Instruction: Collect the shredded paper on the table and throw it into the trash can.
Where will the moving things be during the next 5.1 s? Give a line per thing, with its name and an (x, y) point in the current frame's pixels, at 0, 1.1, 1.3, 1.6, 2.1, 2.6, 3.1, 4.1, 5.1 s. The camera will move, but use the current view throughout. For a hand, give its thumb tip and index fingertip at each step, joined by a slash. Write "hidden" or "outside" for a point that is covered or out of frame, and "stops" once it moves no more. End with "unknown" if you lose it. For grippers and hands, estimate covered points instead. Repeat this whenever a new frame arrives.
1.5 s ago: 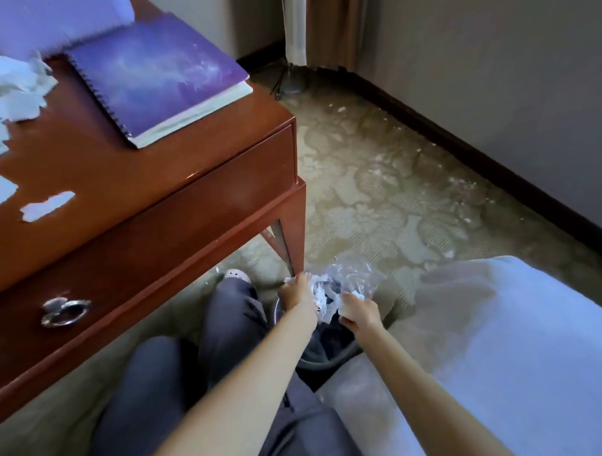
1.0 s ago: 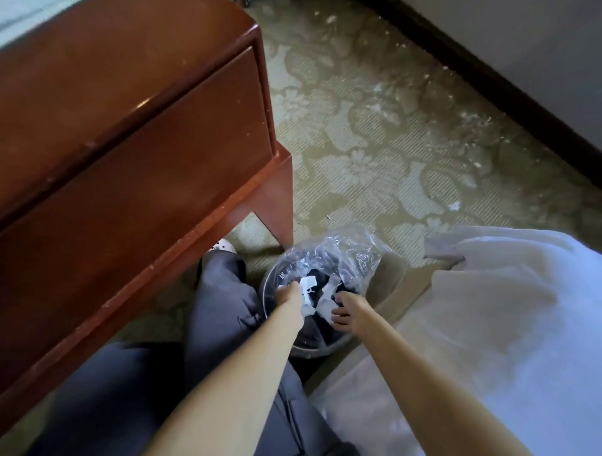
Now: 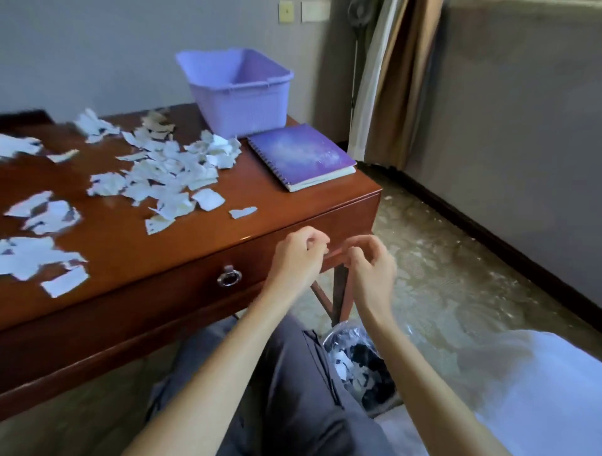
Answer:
handful of white paper scraps: (108, 184) (63, 182) (71, 186) (77, 176) (47, 120) (173, 127) (365, 293) (347, 346) hidden
handful of white paper scraps: (176, 204) (161, 175) (166, 172) (177, 163) (175, 129) (237, 148) (384, 294) (360, 353) hidden
left hand: (319, 234)/(333, 242) (96, 198)/(79, 185) (97, 190)/(67, 181) (83, 174)/(74, 169) (41, 101)/(45, 112) (177, 122)/(173, 139) (361, 285)/(361, 291) (345, 331)/(342, 343) (195, 203)/(212, 197)
right hand: (352, 254)/(339, 245) (143, 184)/(156, 173) (151, 176)/(161, 169) (168, 166)/(175, 172) (172, 124)/(174, 128) (244, 145)/(243, 145) (387, 296)/(390, 300) (379, 345)/(376, 358) (255, 215)/(247, 199)

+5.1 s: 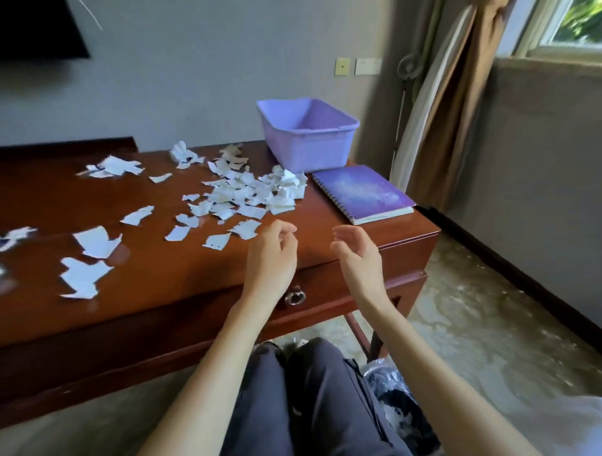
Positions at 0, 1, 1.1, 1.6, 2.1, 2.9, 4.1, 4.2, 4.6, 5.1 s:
handful of white paper scraps: (202, 212) (210, 190) (212, 187) (208, 188) (220, 187) (202, 146) (428, 255) (428, 281) (399, 345) (380, 398)
handful of white paper scraps: (246, 212) (248, 181) (250, 180) (256, 180) (260, 181) (250, 163) (470, 275) (474, 304) (431, 386) (401, 413)
left hand: (287, 228)/(298, 224) (223, 194)/(215, 186) (221, 190)/(214, 182) (204, 184)/(199, 184) (224, 184)/(214, 178) (200, 141)/(204, 158) (431, 254)/(442, 272) (434, 283)/(444, 294) (405, 341)/(409, 343) (388, 367)/(389, 364)
right hand: (333, 243)/(327, 229) (242, 199)/(248, 194) (247, 208)/(251, 204) (255, 181)/(260, 185) (262, 183)/(264, 189) (255, 151)/(255, 152) (464, 274)/(466, 280) (469, 305)/(475, 311) (437, 371)/(435, 368) (416, 394)/(414, 389)

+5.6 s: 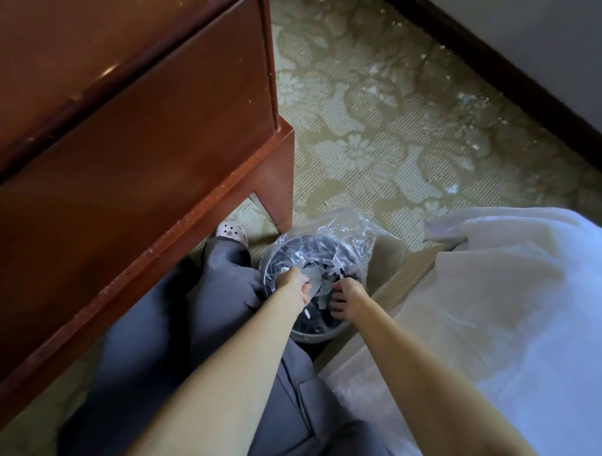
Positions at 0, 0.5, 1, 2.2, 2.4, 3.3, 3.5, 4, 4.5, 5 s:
handful of white paper scraps: hidden hidden hidden outside outside outside hidden hidden (289, 276) (318, 281)
handful of white paper scraps: hidden hidden outside outside outside hidden hidden outside (335, 287) (333, 294)
left hand: (300, 269)/(311, 270) (298, 269)/(301, 280) (269, 259)/(285, 252) unknown
right hand: (334, 287)/(327, 287) (335, 293)/(329, 294) (316, 251)/(302, 252) unknown

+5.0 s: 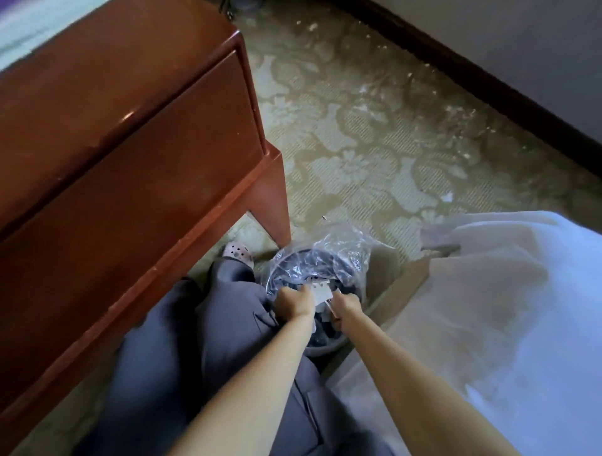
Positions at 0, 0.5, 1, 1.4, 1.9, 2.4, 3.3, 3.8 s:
left hand: (300, 287)/(294, 295) (303, 285)/(304, 296) (306, 277)/(317, 284) outside outside outside outside outside
right hand: (331, 293)/(333, 305) (337, 306)/(331, 308) (346, 274)/(332, 277) outside outside outside outside outside

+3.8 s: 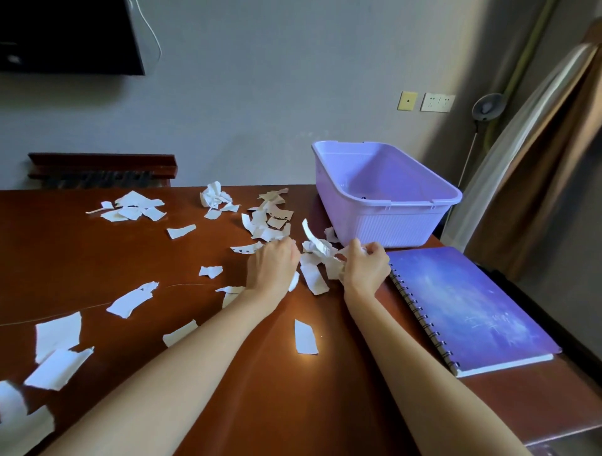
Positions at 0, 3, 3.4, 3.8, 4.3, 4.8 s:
handful of white paper scraps: (288, 263) outside outside outside hidden hidden
handful of white paper scraps: (352, 256) outside outside outside hidden hidden
handful of white paper scraps: (42, 376) (42, 376) (42, 376) (42, 376) (42, 376) (64, 363)
left hand: (289, 239)/(286, 248) outside outside outside outside (75, 395)/(48, 356)
right hand: (356, 243)/(355, 255) outside outside outside outside (278, 348)/(306, 311)

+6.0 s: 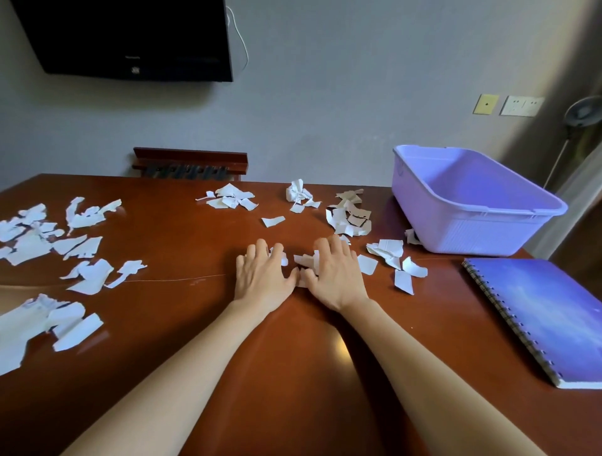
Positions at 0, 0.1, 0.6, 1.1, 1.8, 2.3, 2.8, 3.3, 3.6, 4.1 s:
handful of white paper scraps: (273, 258) (273, 258) (281, 255) (275, 232) outside outside outside outside outside hidden
handful of white paper scraps: (310, 261) (309, 260) (315, 260) (347, 244) outside outside outside outside outside hidden
left hand: (295, 260)/(279, 240) (293, 258)/(278, 235) (295, 243)/(281, 232) (270, 208)/(270, 229) (566, 407)/(582, 451) outside outside outside outside (541, 438)/outside
right hand: (307, 264)/(315, 251) (300, 268)/(302, 239) (309, 255)/(314, 256) (344, 227)/(353, 240) outside outside outside outside outside outside

